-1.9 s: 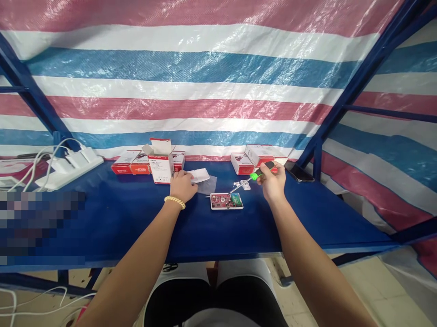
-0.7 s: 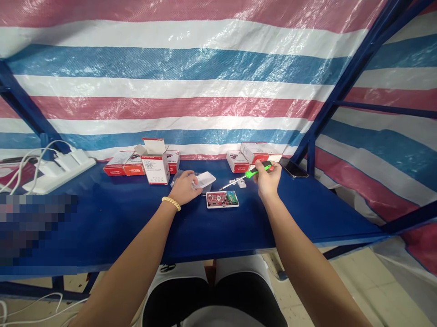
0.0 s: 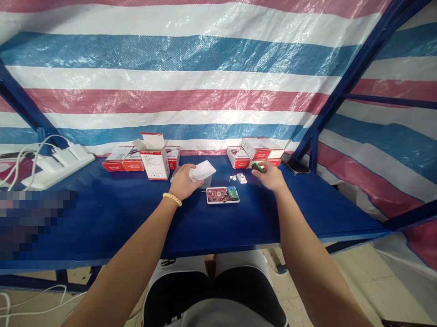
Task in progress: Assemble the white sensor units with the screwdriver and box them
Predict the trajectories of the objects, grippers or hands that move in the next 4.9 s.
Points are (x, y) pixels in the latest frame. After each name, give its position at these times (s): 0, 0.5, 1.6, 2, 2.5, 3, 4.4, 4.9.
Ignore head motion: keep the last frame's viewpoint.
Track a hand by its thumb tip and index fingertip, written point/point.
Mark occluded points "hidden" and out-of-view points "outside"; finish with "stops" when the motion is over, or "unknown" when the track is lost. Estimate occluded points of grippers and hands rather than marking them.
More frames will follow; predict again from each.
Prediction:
green and black screwdriver: (259, 168) hidden (267, 184) stops
white sensor cover: (202, 171) (209, 170) (223, 185) (222, 190) (220, 185) (220, 181) (219, 175) (215, 178)
sensor base with red circuit board: (223, 194) (223, 194) (223, 198) (223, 199) (219, 191) (220, 186) (219, 180) (217, 184)
left hand: (201, 180)/(196, 168) (206, 181)/(204, 166) (208, 199)/(211, 168) (212, 203)/(213, 169) (217, 192)/(211, 164) (212, 178)/(213, 170) (207, 173)/(207, 171) (214, 181)/(212, 173)
right hand: (253, 170)/(257, 166) (253, 170)/(255, 167) (229, 193)/(225, 178) (228, 199)/(221, 183) (230, 198)/(218, 179) (224, 198)/(218, 178) (225, 182)/(224, 170) (223, 183)/(221, 175)

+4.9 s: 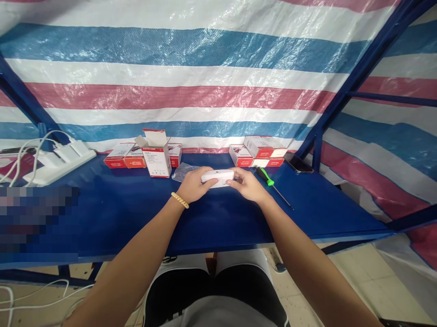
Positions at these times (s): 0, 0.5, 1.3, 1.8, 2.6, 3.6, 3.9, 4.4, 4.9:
white sensor cover: (218, 176) (217, 176) (211, 174) (214, 177) (214, 178) (210, 170) (212, 173) (212, 177) (215, 181)
sensor base with red circuit board: (219, 183) (218, 182) (212, 178) (215, 182) (215, 182) (211, 173) (212, 177) (213, 181) (216, 184)
left hand: (217, 179)/(214, 172) (215, 180)/(213, 172) (211, 179)/(207, 172) (213, 175)/(210, 171) (211, 182)/(217, 171) (207, 176)/(210, 164) (207, 178)/(213, 167) (209, 180)/(217, 172) (210, 181)/(219, 174)
right hand: (225, 181)/(223, 173) (224, 180)/(221, 172) (245, 173)/(239, 167) (227, 182)/(224, 174) (225, 182)/(224, 168) (232, 177)/(231, 179) (227, 173)/(228, 174) (221, 178)/(223, 180) (220, 184)/(224, 178)

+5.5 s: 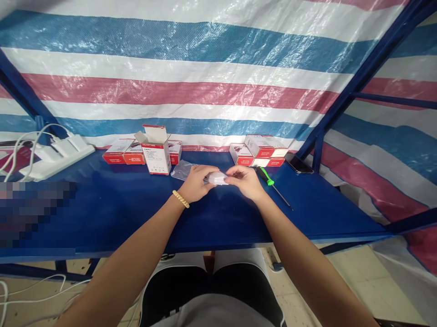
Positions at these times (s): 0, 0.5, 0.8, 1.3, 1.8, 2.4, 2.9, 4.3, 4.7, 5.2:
green and black screwdriver: (270, 182) (266, 175) (265, 173) (261, 162) (308, 153) (269, 160) (255, 159) (252, 160) stops
white sensor cover: (216, 178) (210, 168) (209, 169) (213, 172) (215, 175) (214, 175) (185, 153) (210, 164) stops
sensor base with red circuit board: (217, 182) (210, 173) (210, 173) (213, 175) (216, 179) (215, 179) hidden hidden hidden hidden
left hand: (215, 183)/(219, 171) (214, 171)/(210, 162) (212, 173)/(209, 161) (215, 176)/(212, 163) (217, 179)/(216, 164) (215, 180)/(211, 160) (189, 154)/(174, 142) (215, 180)/(217, 175) (219, 178)/(217, 176) (218, 177)/(216, 179)
right hand: (224, 180)/(227, 175) (254, 164)/(258, 165) (262, 178)/(265, 178) (257, 167)/(258, 161) (314, 143)/(309, 148) (277, 144)/(269, 156) (263, 144)/(256, 160) (254, 149)/(253, 160) stops

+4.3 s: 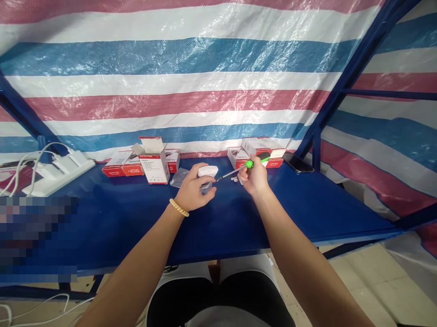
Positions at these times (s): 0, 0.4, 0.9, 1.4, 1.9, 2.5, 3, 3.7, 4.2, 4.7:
green and black screwdriver: (249, 163) (246, 165) (247, 165) (245, 165) (245, 165) (243, 165) (244, 164) (247, 164) (261, 161) (261, 161)
white sensor cover: (207, 171) (208, 171) (209, 173) (209, 173) (210, 173) (206, 173) (206, 173) (206, 171) (209, 175) (212, 178)
left hand: (214, 186)/(215, 182) (217, 184)/(215, 182) (216, 183)/(214, 185) (212, 185)/(210, 190) (211, 185)/(209, 191) (208, 183)/(205, 188) (208, 183)/(205, 188) (210, 183)/(208, 184) (205, 181)/(204, 190) (212, 184)/(213, 169)
right hand: (250, 153)/(250, 164) (248, 152)/(249, 165) (248, 151)/(249, 165) (246, 152)/(248, 166) (246, 152)/(247, 166) (245, 150)/(244, 164) (246, 151)/(246, 166) (253, 148)/(248, 166) (272, 143)/(263, 162) (273, 143)/(263, 162)

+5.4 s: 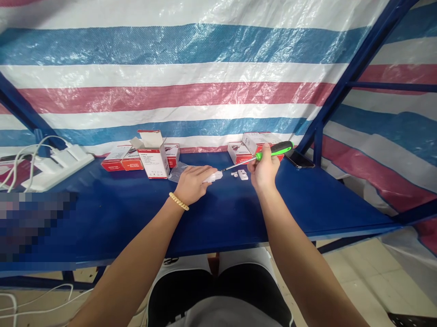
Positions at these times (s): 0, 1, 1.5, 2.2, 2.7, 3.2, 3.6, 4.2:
green and black screwdriver: (259, 156) (254, 157) (253, 157) (252, 158) (250, 157) stops
white sensor cover: (212, 175) (210, 176) (207, 172) (204, 174) (205, 178) stops
left hand: (210, 180)/(217, 171) (208, 180)/(216, 170) (205, 177)/(210, 166) (208, 173)/(209, 169) (216, 174)/(212, 172) (214, 174)/(213, 175) (212, 173)/(209, 176) (213, 175)/(209, 177)
right hand: (267, 138)/(263, 156) (258, 141)/(255, 155) (259, 140)/(253, 156) (260, 140)/(252, 156) (260, 140)/(250, 158) (260, 140)/(249, 158) (255, 142)/(247, 160) (254, 142)/(248, 159)

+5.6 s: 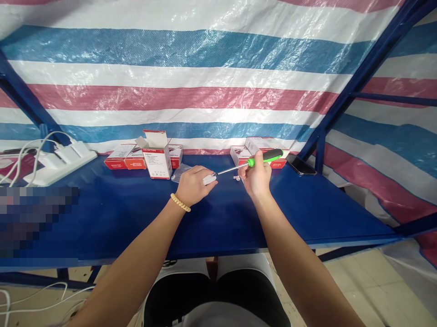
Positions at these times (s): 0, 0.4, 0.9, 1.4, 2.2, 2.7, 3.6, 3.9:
green and black screwdriver: (251, 163) (250, 162) (249, 162) (247, 163) (244, 163) (237, 166) (235, 174) (234, 172)
white sensor cover: (208, 180) (209, 179) (209, 180) (207, 179) (208, 180) (201, 178) (169, 185) (169, 185)
left hand: (217, 180)/(213, 175) (218, 180)/(214, 175) (218, 180)/(214, 175) (213, 177)/(210, 175) (211, 179)/(211, 175) (203, 179)/(203, 176) stops
right hand: (259, 146)/(251, 163) (258, 146)/(250, 164) (257, 146)/(248, 164) (252, 151)/(247, 165) (251, 152)/(268, 144) (252, 153)/(262, 157) (253, 158)/(257, 176) (252, 159)/(251, 170)

